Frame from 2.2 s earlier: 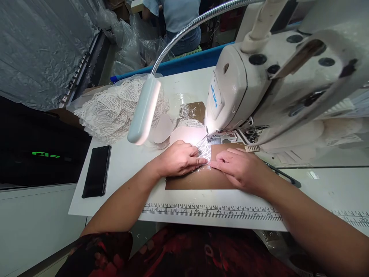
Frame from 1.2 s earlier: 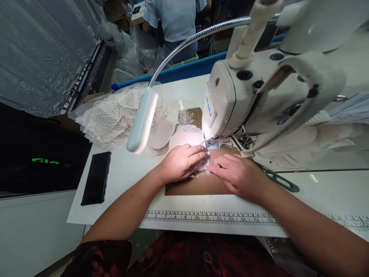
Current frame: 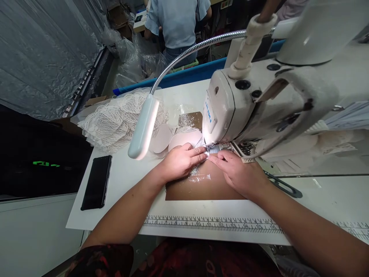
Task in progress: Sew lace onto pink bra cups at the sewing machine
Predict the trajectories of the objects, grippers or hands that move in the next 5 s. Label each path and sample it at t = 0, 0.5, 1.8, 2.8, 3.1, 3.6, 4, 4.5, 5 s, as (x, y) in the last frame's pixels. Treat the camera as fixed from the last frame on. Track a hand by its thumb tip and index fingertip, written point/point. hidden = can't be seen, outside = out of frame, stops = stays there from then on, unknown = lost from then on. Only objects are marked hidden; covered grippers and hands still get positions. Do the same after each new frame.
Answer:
pink bra cup with white lace: (186, 140) (185, 137) (191, 157) (187, 149) (186, 146) (183, 141) (180, 138) (188, 175) (195, 188)
small black thread snips: (267, 174) (267, 174) (267, 174) (267, 174) (267, 174) (267, 174) (267, 174) (258, 173) (261, 176)
left hand: (198, 162)/(208, 155) (200, 159)/(205, 150) (208, 174)/(207, 168) (201, 165)/(207, 156) (198, 166)/(206, 158) (193, 156)/(200, 148) (197, 155)/(197, 144) (202, 201)/(210, 195) (196, 171)/(193, 166)
right hand: (227, 164)/(210, 157) (227, 163)/(209, 156) (218, 174)/(216, 175) (216, 169)/(213, 169) (218, 170)/(210, 166) (214, 165)/(206, 158) (211, 166)/(206, 157) (268, 185)/(255, 176) (271, 183)/(248, 169)

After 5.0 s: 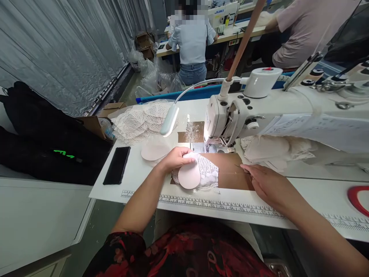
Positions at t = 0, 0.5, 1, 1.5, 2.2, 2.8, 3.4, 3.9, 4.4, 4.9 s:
pink bra cup with white lace: (195, 173) (195, 180) (196, 184) (197, 185) (197, 183) (198, 184) (199, 184) (199, 188) (205, 184) (201, 187)
small black thread snips: (247, 172) (209, 160) (207, 162) (207, 161) (211, 162) (211, 164) (211, 164) (206, 165) (215, 166) (211, 164)
left hand: (197, 159)/(195, 158) (202, 165)/(203, 165) (204, 169)/(196, 172) (206, 170)/(199, 174) (202, 170)/(201, 165) (204, 168)/(204, 170) (206, 170)/(202, 172) (206, 174)/(205, 172) (192, 180)/(193, 176) (201, 169)/(202, 168)
right hand: (253, 176)/(238, 166) (209, 162)/(200, 157) (205, 164)/(201, 165) (204, 164)/(201, 163) (205, 166)/(208, 170) (207, 167)/(205, 166) (207, 167)/(205, 166) (202, 169)/(200, 162) (209, 170)/(207, 172) (210, 165)/(205, 165)

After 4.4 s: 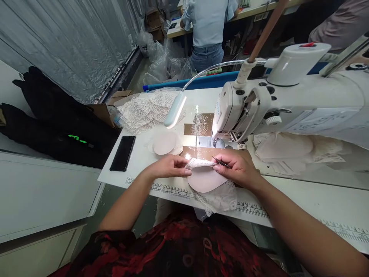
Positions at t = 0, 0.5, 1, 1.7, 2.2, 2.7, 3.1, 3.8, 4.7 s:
pink bra cup with white lace: (208, 180) (204, 182) (205, 184) (200, 182) (226, 188) (222, 184) (221, 182) (221, 182) (223, 189)
pink bra cup with white lace: (165, 143) (165, 143) (165, 143) (175, 147) (185, 165) (188, 169) (187, 174) (188, 174) (186, 171)
small black thread snips: (221, 162) (217, 160) (214, 164) (204, 171) (216, 155) (207, 152) (207, 150) (208, 151) (208, 155)
left hand: (194, 175)/(196, 171) (205, 164)/(206, 163) (207, 166)/(206, 165) (181, 143)/(179, 138) (190, 149)/(189, 152) (199, 161)/(199, 147) (201, 161)/(200, 162) (202, 161)/(202, 164) (198, 161)/(198, 157)
right hand: (214, 166)/(212, 167) (216, 161)/(210, 160) (208, 166)/(204, 163) (205, 172)/(198, 165) (207, 160)/(203, 153) (201, 156)/(199, 159) (206, 153)/(201, 156) (201, 157)/(199, 153) (201, 157)/(199, 159)

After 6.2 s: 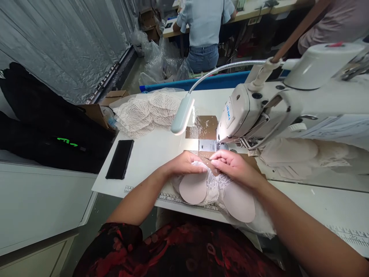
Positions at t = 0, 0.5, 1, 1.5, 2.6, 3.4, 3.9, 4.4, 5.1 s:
pink bra cup with white lace: (238, 201) (225, 191) (163, 95) (163, 102) stops
pink bra cup with white lace: (194, 188) (185, 195) (133, 106) (133, 110) stops
small black thread snips: (214, 159) (242, 174) (167, 110) (226, 182) (281, 185) stops
pink bra cup with white lace: hidden hidden hidden hidden (332, 172) (242, 212) (223, 198) (222, 207) (220, 222)
pink bra cup with white lace: hidden hidden hidden hidden hidden hidden (193, 166) (152, 150) (156, 145)
left hand: (208, 172)/(202, 173) (184, 183)/(184, 182) (123, 104)/(127, 90) (188, 163)/(192, 149) (320, 165)/(314, 159) (231, 203)/(222, 169) (184, 172)/(183, 173) (160, 168)/(165, 165) (214, 260)/(225, 221)
right hand: (214, 162)/(212, 163) (230, 177)/(225, 173) (160, 112)/(154, 105) (234, 185)/(223, 184) (293, 194)/(289, 177) (261, 210)/(262, 193) (226, 203)/(227, 203) unknown

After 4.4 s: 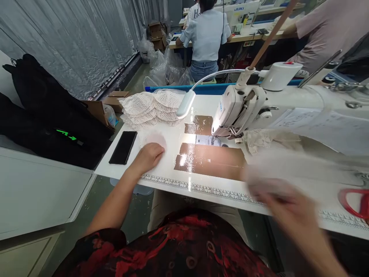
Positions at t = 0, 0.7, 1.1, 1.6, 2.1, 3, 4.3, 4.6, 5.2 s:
pink bra cup with white lace: (213, 181) (210, 191) (217, 198) (208, 185) (212, 171) (203, 190) (193, 145) (198, 150) (198, 147)
pink bra cup with white lace: (153, 143) (159, 139) stops
left hand: (162, 154)/(166, 152) (204, 213)/(215, 188) (198, 198)/(204, 196) (187, 169)/(195, 169) (208, 202)/(199, 200) (205, 186)/(202, 183) (207, 151)/(205, 155) (217, 162)/(211, 165) (211, 149)/(215, 146)

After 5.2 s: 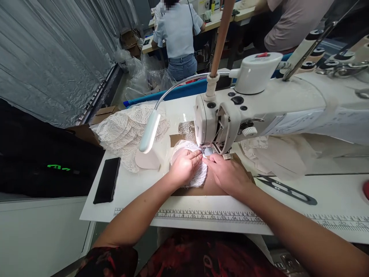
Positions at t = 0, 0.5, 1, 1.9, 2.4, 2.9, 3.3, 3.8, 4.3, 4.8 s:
pink bra cup with white lace: (187, 162) (187, 156) (184, 158) (139, 171) stops
pink bra cup with white lace: (146, 158) (146, 158) (146, 158) (162, 185) (205, 198) (208, 201) (210, 204) (212, 224) (195, 217) (208, 224)
left hand: (201, 163)/(205, 156) (198, 158)/(203, 152) (194, 163)/(191, 150) (146, 204)/(149, 205) (191, 192)/(188, 195) (178, 204)/(176, 172) (179, 218)/(188, 209) (182, 222)/(184, 217) (170, 204)/(180, 192) (166, 218)/(171, 197)
right hand: (216, 166)/(205, 162) (214, 166)/(204, 161) (213, 165)/(203, 157) (188, 227)/(181, 177) (209, 201)/(203, 197) unknown

